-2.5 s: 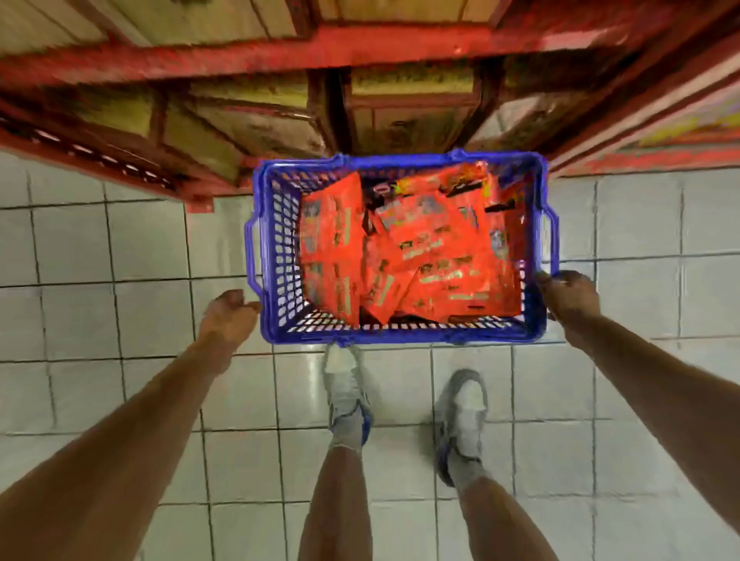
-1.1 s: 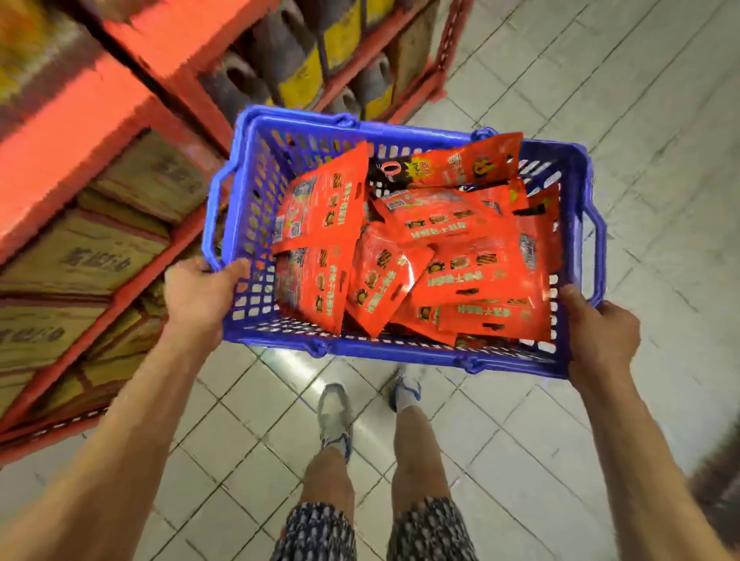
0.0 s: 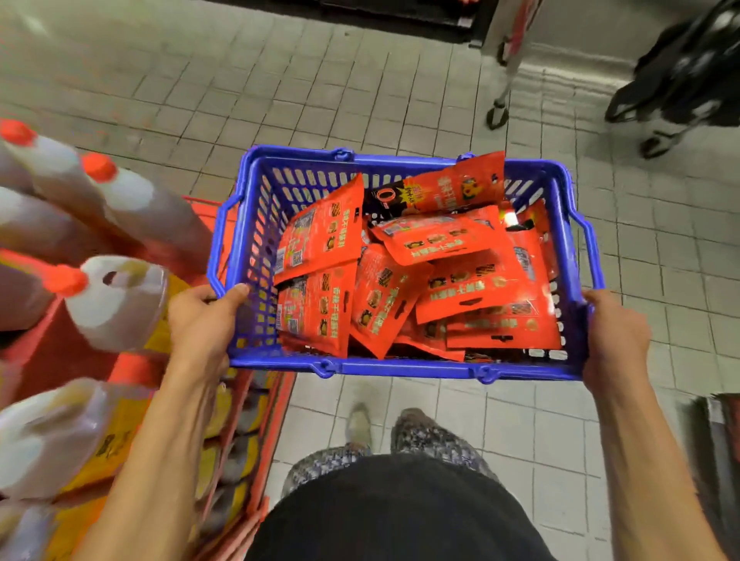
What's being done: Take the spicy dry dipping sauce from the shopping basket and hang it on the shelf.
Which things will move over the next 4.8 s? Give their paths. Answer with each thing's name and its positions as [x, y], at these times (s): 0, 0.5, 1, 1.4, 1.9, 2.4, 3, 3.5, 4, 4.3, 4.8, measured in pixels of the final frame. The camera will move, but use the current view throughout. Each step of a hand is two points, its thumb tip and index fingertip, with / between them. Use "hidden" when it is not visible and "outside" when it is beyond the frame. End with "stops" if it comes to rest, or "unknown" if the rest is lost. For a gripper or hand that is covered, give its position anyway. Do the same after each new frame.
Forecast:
blue plastic shopping basket: [405, 266] [386, 57] outside outside outside outside [386, 2] [385, 8] stops
red spicy dipping seasoning packet: [437, 237] [437, 237] [437, 237] [437, 237] [437, 237] [437, 237] [437, 237] [437, 237] [390, 8] outside outside
red spicy dipping seasoning packet: [465, 283] [465, 283] [465, 283] [465, 283] [465, 283] [465, 283] [465, 283] [465, 283] [465, 283] [465, 283] [397, 9]
left hand: [245, 285]/[239, 299] [265, 75]/[260, 75] outside outside outside outside outside/[341, 4] [343, 5]/[339, 8] [366, 13]/[367, 17] [373, 2]/outside outside
right hand: [581, 290]/[572, 307] [512, 58]/[509, 77] outside outside outside outside [425, 9]/[424, 19] [416, 24]/[422, 27] [392, 13]/[394, 13] outside [403, 19]/[408, 16]

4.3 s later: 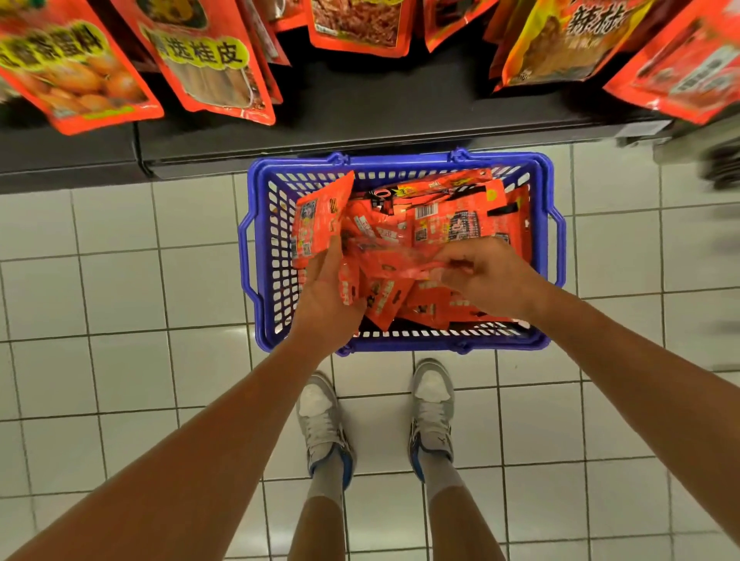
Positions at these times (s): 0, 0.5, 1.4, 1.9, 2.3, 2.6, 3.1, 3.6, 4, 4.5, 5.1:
red spicy dipping seasoning packet: [395, 257] [352, 229] [339, 37] hidden hidden hidden hidden hidden hidden hidden hidden
left hand: [366, 291]/[345, 234] [338, 269]/[334, 257] [138, 20]/[251, 9] unknown
right hand: [433, 271]/[426, 274] [481, 282]/[492, 243] unknown

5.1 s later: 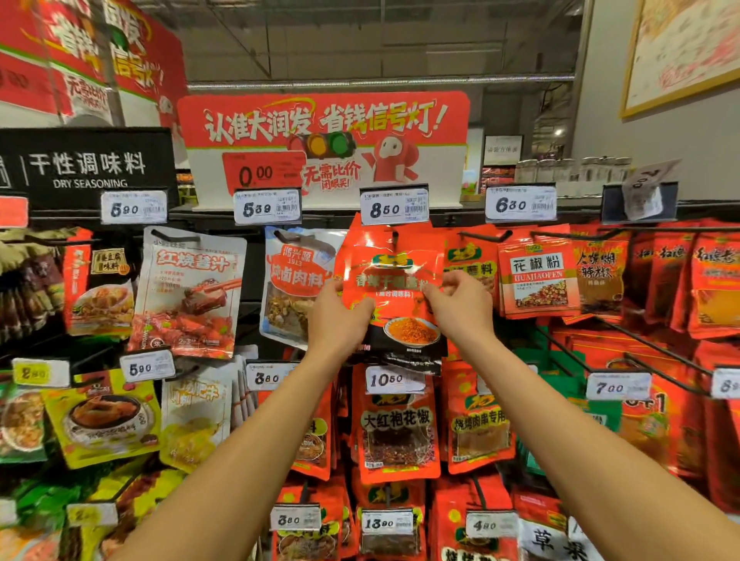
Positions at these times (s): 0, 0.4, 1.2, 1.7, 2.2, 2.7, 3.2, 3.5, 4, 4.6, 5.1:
left hand: [370, 298]/[352, 288] [374, 296]/[358, 291] [457, 553]/outside outside outside outside outside outside outside outside outside
right hand: [425, 282]/[434, 283] [428, 283]/[431, 290] outside outside outside outside outside outside outside outside outside

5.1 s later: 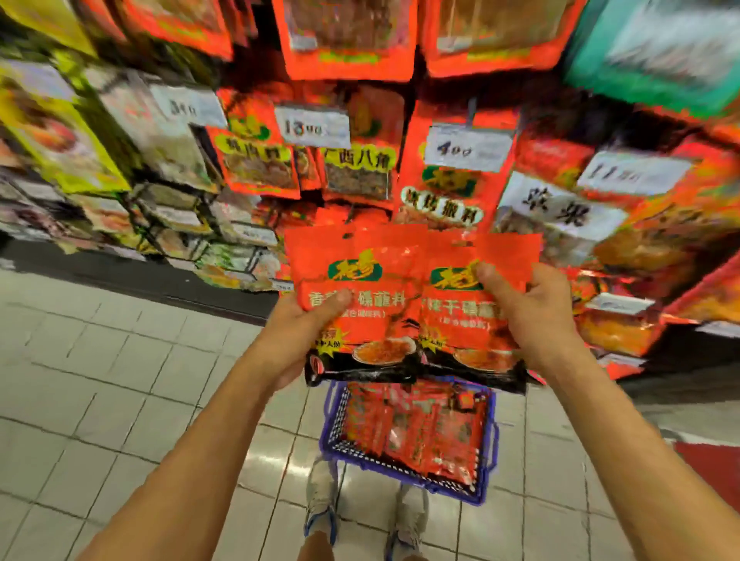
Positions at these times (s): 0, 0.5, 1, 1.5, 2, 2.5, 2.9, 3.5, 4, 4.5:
red spicy dipping seasoning packet: [476, 310] outside hidden hidden hidden hidden hidden hidden hidden hidden
red spicy dipping seasoning packet: [356, 303] outside hidden hidden hidden hidden hidden hidden hidden outside
left hand: [352, 297]/[353, 280] outside unknown

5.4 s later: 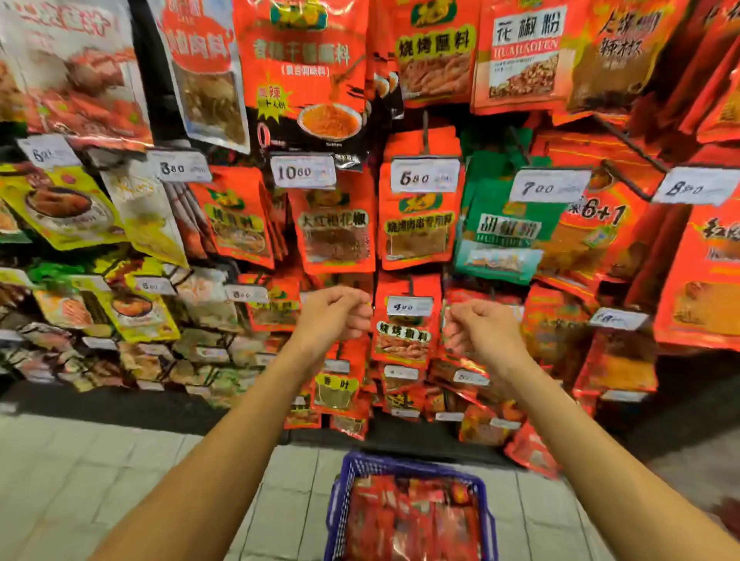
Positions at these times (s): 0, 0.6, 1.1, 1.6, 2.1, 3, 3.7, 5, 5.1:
red spicy dipping seasoning packet: [370, 532] [370, 532] [370, 532] [375, 541] [374, 523] [389, 505] [377, 481] [184, 154] [198, 145]
red spicy dipping seasoning packet: [456, 534] [456, 534] [456, 534] [456, 534] [455, 538] [435, 518] [425, 482] [312, 114] [307, 81]
left hand: [356, 297]/[368, 304] [367, 496]/[373, 494] [354, 539]/[353, 546] [363, 547]/[362, 517] [360, 532]/[362, 539] [381, 506]/[385, 507] [379, 482]/[385, 475] [132, 94]/[138, 93] [140, 82]/[152, 90]
right hand: [453, 312]/[449, 324] [442, 521]/[439, 521] [391, 538]/[393, 548] [381, 533]/[378, 533] outside/[452, 539] [439, 511]/[436, 513] [433, 455]/[432, 451] outside outside

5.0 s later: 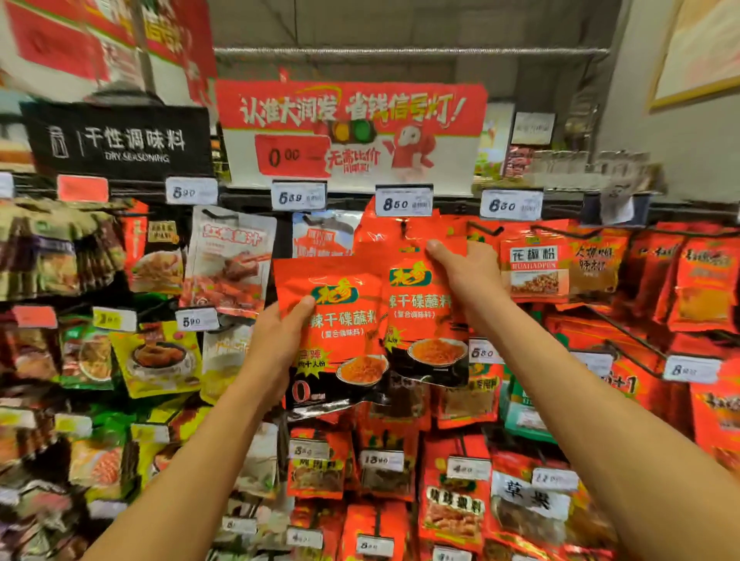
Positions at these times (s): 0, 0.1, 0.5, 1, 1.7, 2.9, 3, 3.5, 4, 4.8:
red spicy dipping seasoning packet: [332, 335] [340, 330] [356, 323] [385, 301] [400, 284] [398, 264] [399, 265] [396, 282] [396, 282] hidden
red spicy dipping seasoning packet: [419, 312] [415, 293] [410, 280] [429, 277] [428, 302] hidden hidden hidden hidden hidden
left hand: [313, 299]/[322, 301] [319, 293]/[327, 298] [337, 283]/[343, 291] [367, 257]/[368, 265] [380, 226]/[382, 247] [405, 306]/[352, 247] [405, 307]/[352, 252] [360, 306]/[362, 303] [409, 482]/[422, 488] outside
right hand: [428, 241]/[428, 253] [420, 227]/[422, 239] [421, 222]/[427, 238] [427, 222]/[437, 228] [428, 219]/[442, 241] [412, 275]/[445, 264] [412, 274]/[444, 266] [467, 299]/[459, 303] [504, 502]/[499, 513] outside

